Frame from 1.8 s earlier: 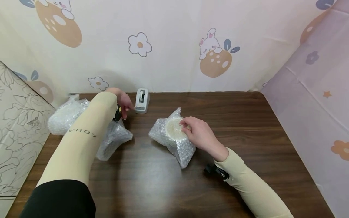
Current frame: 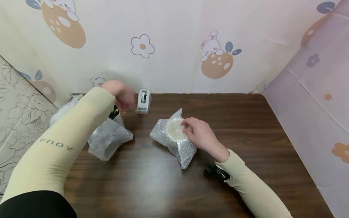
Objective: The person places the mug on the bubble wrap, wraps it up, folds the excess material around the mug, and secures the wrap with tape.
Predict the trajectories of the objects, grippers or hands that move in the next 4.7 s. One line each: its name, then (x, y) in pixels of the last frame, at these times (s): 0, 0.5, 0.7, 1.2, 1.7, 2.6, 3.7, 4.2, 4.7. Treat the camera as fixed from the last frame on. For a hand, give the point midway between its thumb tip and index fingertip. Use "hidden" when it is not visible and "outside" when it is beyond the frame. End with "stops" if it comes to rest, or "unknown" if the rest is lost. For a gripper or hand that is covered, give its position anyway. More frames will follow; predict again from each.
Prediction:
strip of clear tape: hidden (166, 121) (177, 125) (182, 125) (182, 125) (181, 125) (180, 121) (179, 117) (174, 118)
left hand: (137, 111) (168, 121) (177, 127) (185, 130) (184, 132) (183, 128) (185, 123) (183, 121) (176, 125)
right hand: (188, 129) (188, 128) (188, 129) (188, 128) (188, 128) (191, 128) (187, 122) (186, 117) (180, 118)

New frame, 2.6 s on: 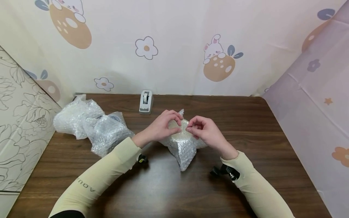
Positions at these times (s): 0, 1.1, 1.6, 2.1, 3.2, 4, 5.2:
bubble-wrapped cream mug: (179, 139) (180, 139) (181, 138) (181, 138) (182, 137) (182, 138) (169, 135)
strip of clear tape: (183, 126) (182, 121) (181, 118) (176, 119) (176, 120) hidden hidden
left hand: (185, 129) (187, 124) (185, 122) (178, 126) (185, 138) (185, 140) (176, 143)
right hand: (193, 129) (189, 123) (188, 118) (182, 119) (180, 118) (184, 111) (181, 135)

